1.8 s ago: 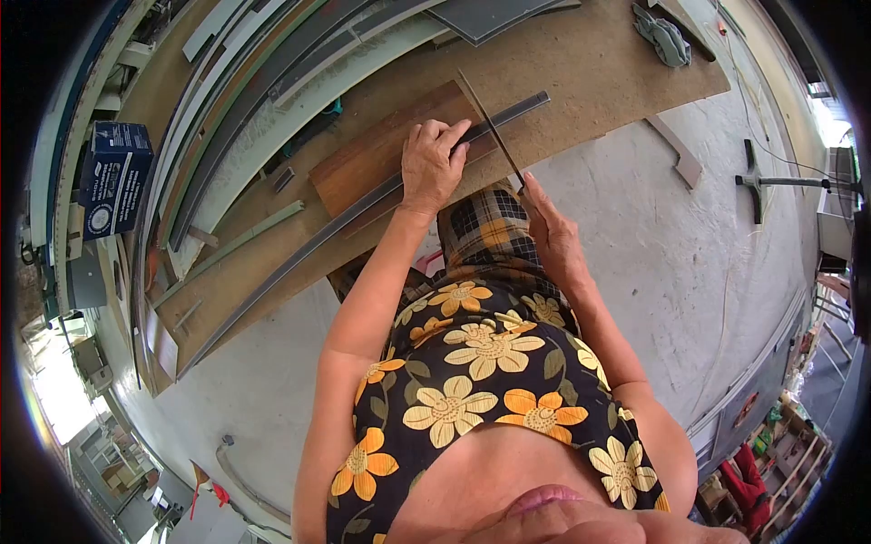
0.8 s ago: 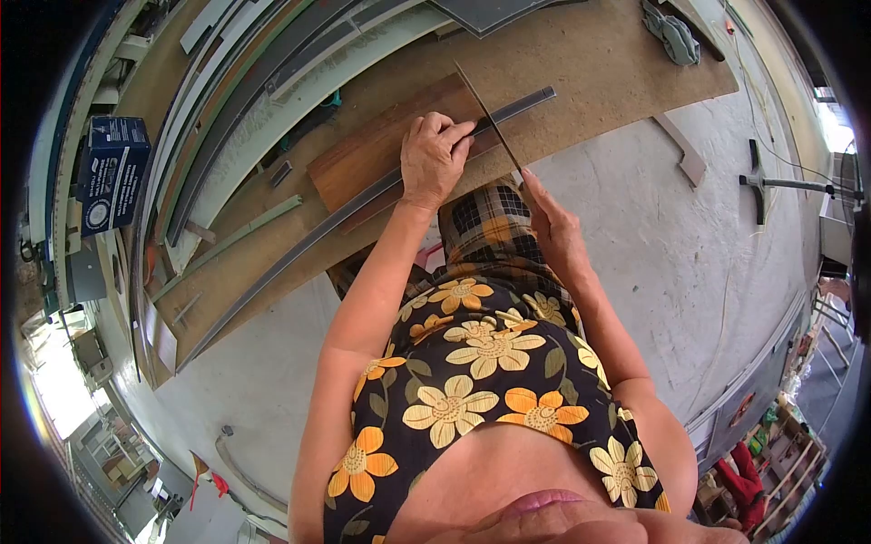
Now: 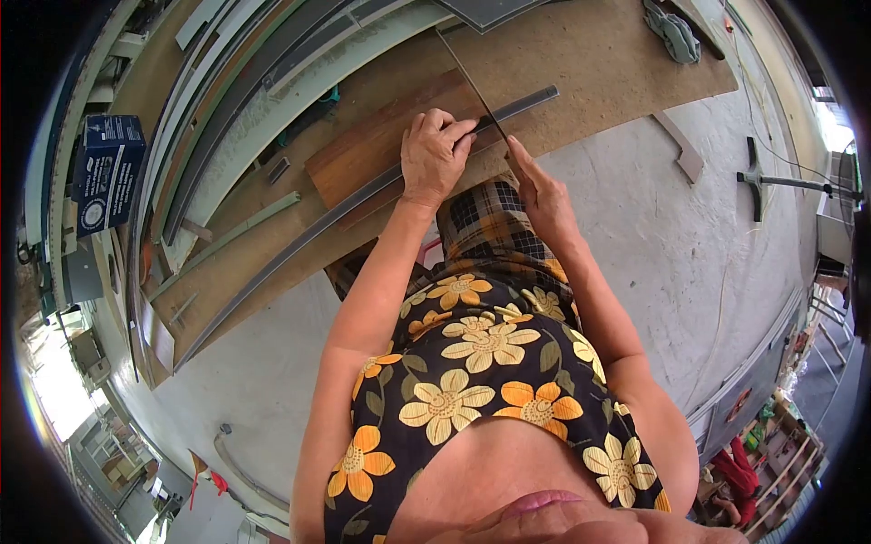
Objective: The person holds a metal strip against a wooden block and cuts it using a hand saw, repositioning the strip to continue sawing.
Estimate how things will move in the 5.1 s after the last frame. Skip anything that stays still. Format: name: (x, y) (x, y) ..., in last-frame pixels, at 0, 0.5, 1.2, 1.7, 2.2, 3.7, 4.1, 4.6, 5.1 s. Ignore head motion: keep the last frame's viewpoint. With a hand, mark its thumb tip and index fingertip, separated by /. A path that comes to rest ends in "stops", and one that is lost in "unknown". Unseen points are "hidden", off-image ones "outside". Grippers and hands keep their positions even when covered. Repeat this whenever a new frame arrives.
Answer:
hand saw with pale handle: (483, 103) (497, 125) (507, 142) (491, 116) (503, 134) (508, 138) stops
right hand: (522, 180)/(512, 139) (531, 198)/(522, 158) (541, 212)/(540, 178) (527, 180)/(532, 181) (534, 197)/(538, 195) (537, 205)/(545, 206) (535, 197)/(543, 198) (536, 199)/(545, 200) (540, 207)/(546, 208)

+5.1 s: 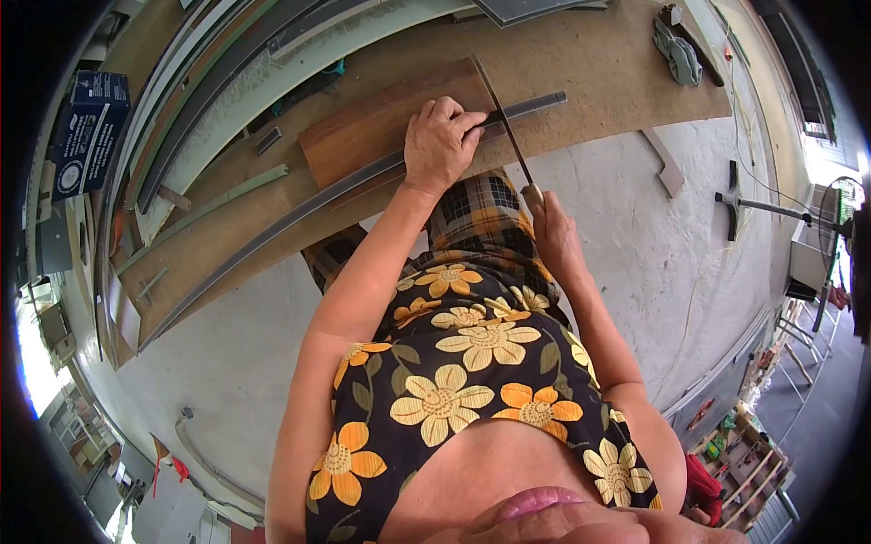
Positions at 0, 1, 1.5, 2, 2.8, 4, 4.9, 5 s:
hand saw with pale handle: (512, 136) (509, 134) (509, 133) (504, 123) (512, 111) (492, 98) (490, 93) (494, 101)
right hand: (534, 205)/(540, 206) (531, 198)/(537, 201) (531, 197)/(538, 199) (529, 190)/(537, 190) (540, 184)/(547, 183) (521, 167)/(527, 168) (518, 162)/(526, 164) (520, 169)/(528, 170)

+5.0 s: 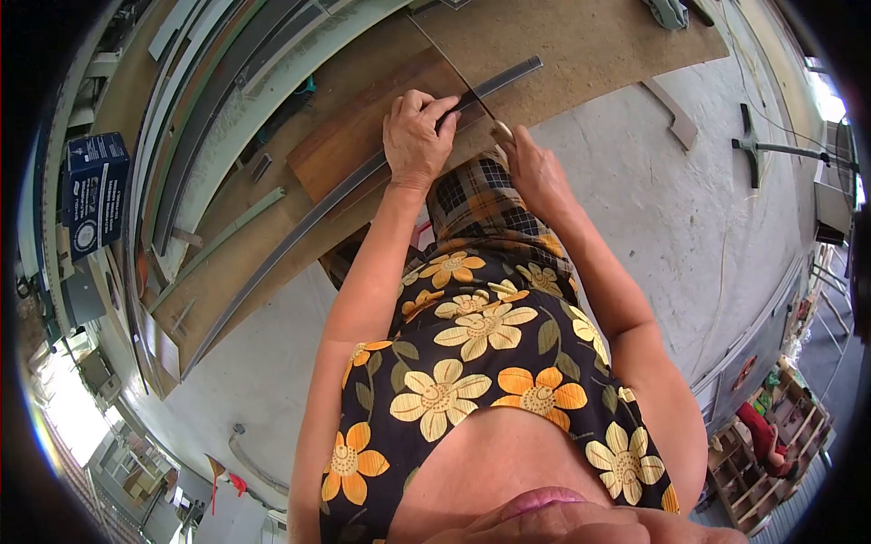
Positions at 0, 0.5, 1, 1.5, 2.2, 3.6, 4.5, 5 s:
hand saw with pale handle: (467, 84) (488, 110) (506, 139) (461, 75) (459, 73) (494, 97) (486, 106) (493, 117)
long dark grey metal strip: (343, 189) (343, 189) (342, 190) (337, 195) stops
right hand: (508, 148)/(517, 148) (523, 170)/(531, 167) (536, 203)/(542, 200) (500, 135)/(510, 136) (501, 135)/(512, 136) (538, 174)/(542, 167) (525, 170)/(532, 166) (526, 184)/(534, 182)

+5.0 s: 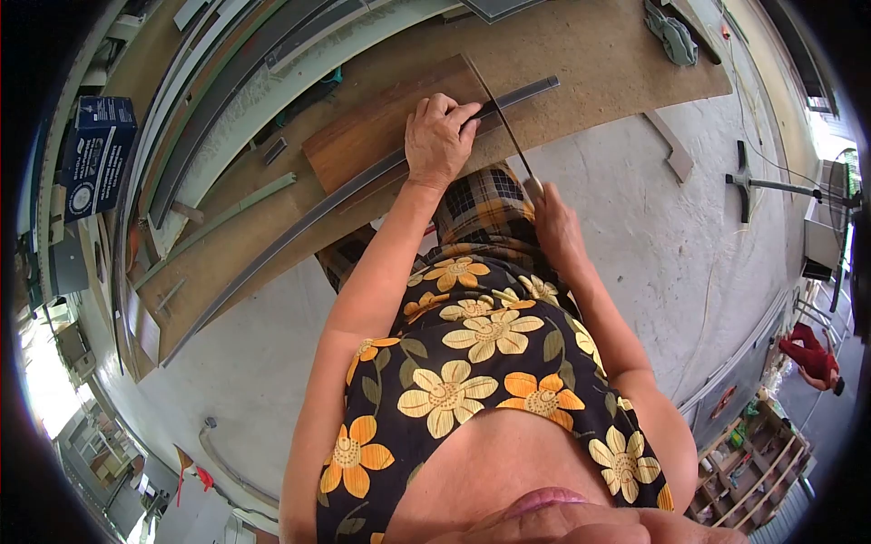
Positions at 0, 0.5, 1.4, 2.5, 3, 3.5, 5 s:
hand saw with pale handle: (509, 131) (501, 114) (509, 132) (554, 108) (543, 112) (514, 118) (496, 116)
long dark grey metal strip: (347, 190) (345, 192) (342, 194) (379, 159) (397, 151) (401, 150) (386, 155)
right hand: (534, 197)/(541, 196) (532, 174)/(539, 176) (537, 199)/(541, 196) (570, 175)/(576, 176) (563, 178)/(566, 178) (541, 188)/(546, 187) (526, 187)/(531, 185)

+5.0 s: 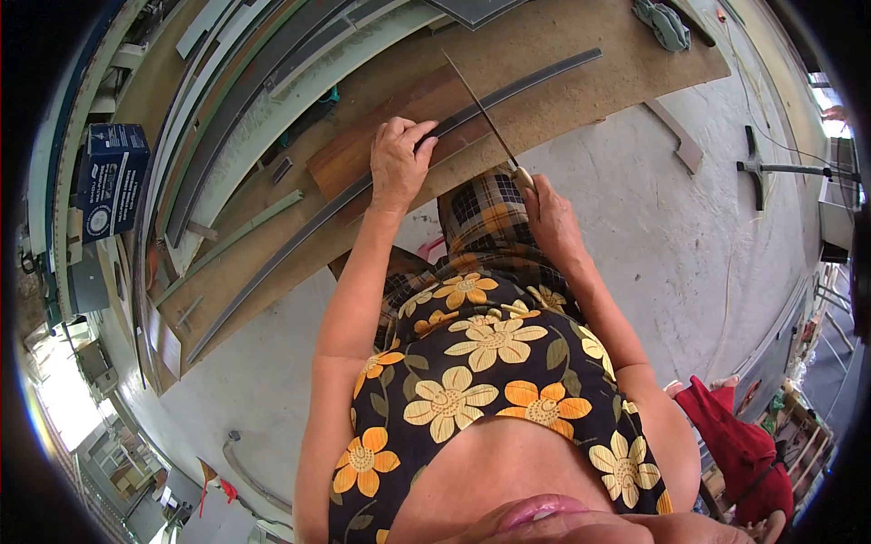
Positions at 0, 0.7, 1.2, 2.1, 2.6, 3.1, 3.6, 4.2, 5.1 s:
hand saw with pale handle: (489, 121) (486, 124) (485, 128) (471, 106) stops
long dark grey metal strip: (385, 167) (379, 169) (382, 167) (377, 172) (366, 181) (360, 185) stops
left hand: (433, 141)/(432, 125) (460, 124)/(453, 107) stops
right hand: (524, 189)/(530, 186) (520, 191)/(525, 188) (517, 190)/(524, 190) (504, 170)/(514, 173) stops

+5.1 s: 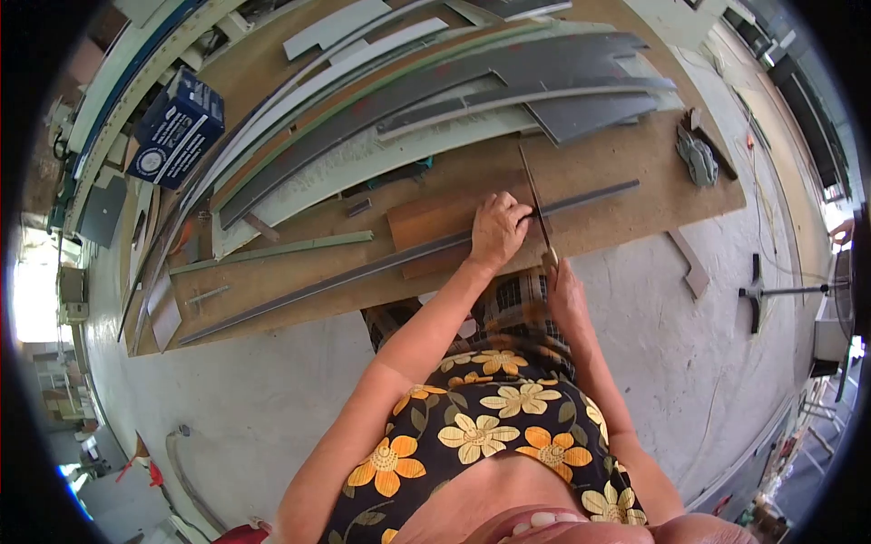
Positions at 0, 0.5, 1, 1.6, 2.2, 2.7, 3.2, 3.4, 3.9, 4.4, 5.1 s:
hand saw with pale handle: (539, 214) (539, 212) (536, 202) (540, 216) (541, 221) (543, 228) (544, 237) (532, 196) (533, 201) (533, 196) (540, 223)
long dark grey metal strip: (427, 249) (449, 239) (452, 239) (453, 239) (451, 239) (452, 239) (451, 240) (464, 236) (462, 236) (453, 237) (450, 239)
right hand: (550, 267)/(556, 269) (549, 269)/(555, 274) (549, 259)/(556, 264) (551, 271)/(558, 278) (552, 278)/(559, 283) (554, 284)/(560, 288) (550, 287)/(556, 287) (542, 254)/(550, 255) (544, 259)/(551, 259) (545, 254)/(554, 258) (551, 278)/(558, 282)

